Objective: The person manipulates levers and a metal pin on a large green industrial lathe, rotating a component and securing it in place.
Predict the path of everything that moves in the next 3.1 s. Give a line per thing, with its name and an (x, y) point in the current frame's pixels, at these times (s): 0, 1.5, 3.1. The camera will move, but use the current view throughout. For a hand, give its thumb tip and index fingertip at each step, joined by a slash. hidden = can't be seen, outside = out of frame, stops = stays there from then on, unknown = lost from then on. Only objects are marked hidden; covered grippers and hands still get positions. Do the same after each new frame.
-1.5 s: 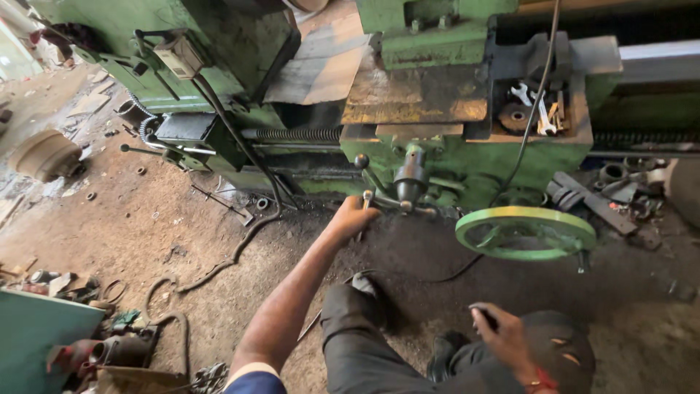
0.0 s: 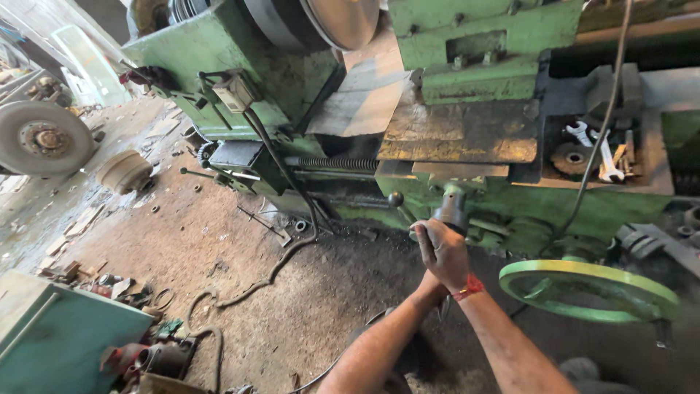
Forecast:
left hand: (467, 261)/(464, 259) (467, 281)/(465, 287) (422, 238)/(445, 238)
right hand: (417, 227)/(416, 227) (521, 358)/(514, 350) (497, 370)/(495, 357)

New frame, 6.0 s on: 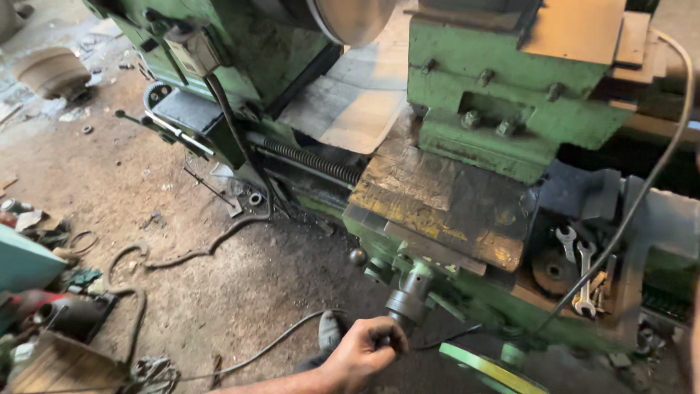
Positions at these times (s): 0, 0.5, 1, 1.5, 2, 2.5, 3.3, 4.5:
steel ball-ended crank handle: (385, 338) (387, 338) (407, 297) (408, 282) (409, 350) (392, 376) (394, 353) (407, 387)
left hand: (391, 353)/(400, 351) (393, 348)/(401, 348) (412, 311)/(412, 292) (419, 287)/(417, 288) outside/(447, 368) (400, 389)/(405, 378) (369, 340)/(381, 344) outside

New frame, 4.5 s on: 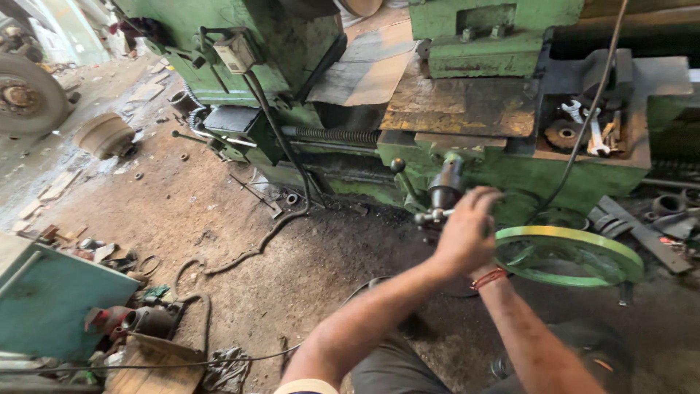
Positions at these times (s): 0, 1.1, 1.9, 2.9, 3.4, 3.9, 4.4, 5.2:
left hand: (488, 223)/(498, 194) (489, 262)/(494, 253) (437, 249)/(437, 250) (414, 211)/(406, 227) (414, 201)/(409, 215) (415, 199)/(413, 208) (408, 196)/(417, 188) (430, 188)/(431, 185)
right hand: (484, 214)/(471, 196) (406, 187)/(409, 180) (423, 182)/(424, 185) (437, 200)/(447, 212) (449, 206)/(442, 209) (450, 209)/(442, 208) (446, 208)/(441, 214) (442, 196)/(431, 209)

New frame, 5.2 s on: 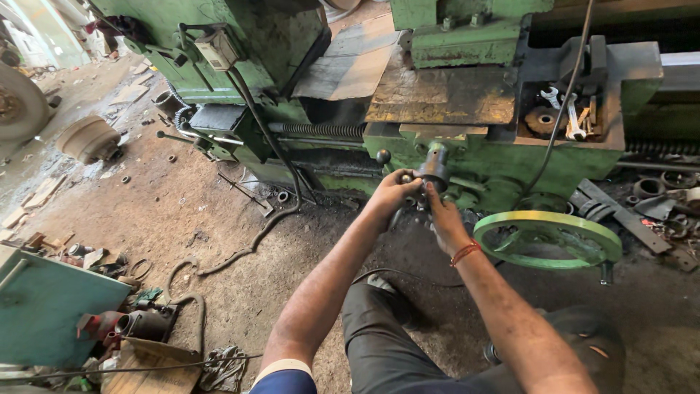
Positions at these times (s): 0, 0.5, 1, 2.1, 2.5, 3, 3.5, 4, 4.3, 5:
left hand: (419, 180)/(420, 178) (438, 185)/(435, 179) (451, 185)/(450, 180) (487, 230)/(490, 225) (487, 237)/(487, 224) (481, 238)/(482, 220) (478, 237)/(479, 221) (476, 236)/(478, 225) (470, 240)/(473, 227) (423, 241)/(428, 235)
right hand: (431, 188)/(421, 202) (439, 191)/(425, 204) (436, 194)/(424, 188) (491, 208)/(481, 212) (502, 191)/(483, 199) (436, 199)/(443, 197) (422, 197)/(450, 183) (397, 188)/(438, 160) (403, 184)/(441, 148) (430, 186)/(452, 157)

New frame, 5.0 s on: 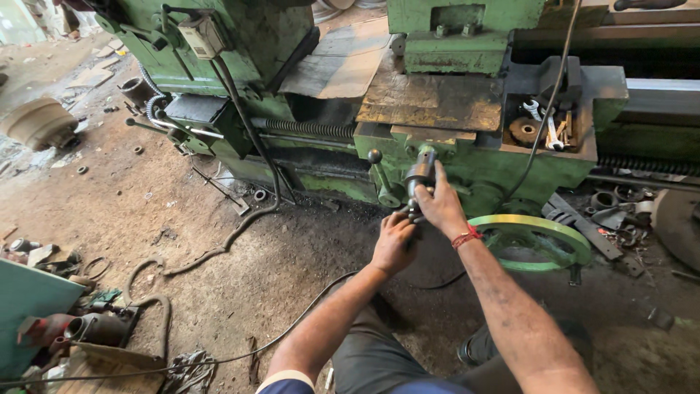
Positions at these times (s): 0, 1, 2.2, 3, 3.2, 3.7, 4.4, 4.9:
left hand: (410, 241)/(416, 236) (393, 198)/(393, 208) (399, 196)/(385, 205) (402, 192)/(385, 190) (408, 190)/(393, 186) (418, 191)/(410, 179) (439, 199)/(442, 179) (468, 209)/(474, 191)
right hand: (419, 188)/(441, 161) (430, 194)/(439, 171) (412, 187)/(428, 212) (420, 187)/(412, 208) (426, 187)/(412, 205) (431, 189)/(408, 200) (418, 198)/(409, 190) (449, 204)/(440, 191)

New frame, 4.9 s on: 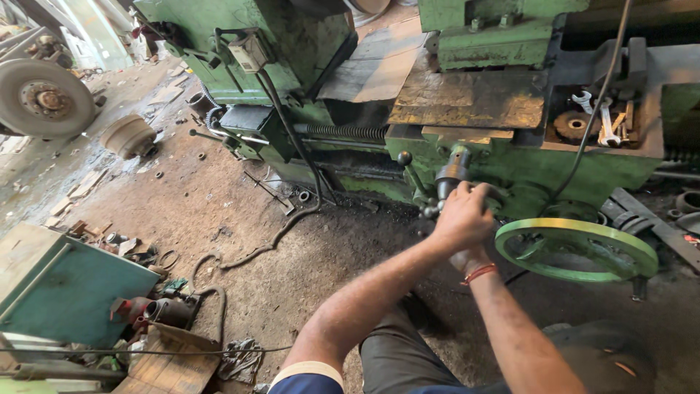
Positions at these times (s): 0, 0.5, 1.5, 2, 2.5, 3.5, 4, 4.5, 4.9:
steel ball-ended crank handle: (442, 208) (435, 205) (430, 207) (427, 205) (426, 208) (428, 209) (426, 208) (428, 205) (429, 204)
left hand: (486, 211)/(493, 191) (504, 225)/(500, 205) (477, 244)/(480, 236) (482, 245)/(478, 223) (468, 252)/(471, 233) (417, 237)/(420, 231) (412, 218)/(407, 214) (405, 214)/(402, 204) (407, 209)/(404, 203)
right hand: (470, 205)/(460, 192) (507, 221)/(500, 202) (495, 207)/(480, 211) (428, 194)/(431, 189) (391, 183)/(396, 184) (441, 174)/(435, 187) (432, 196)/(439, 208) (440, 198)/(433, 209) (444, 201)/(435, 208)

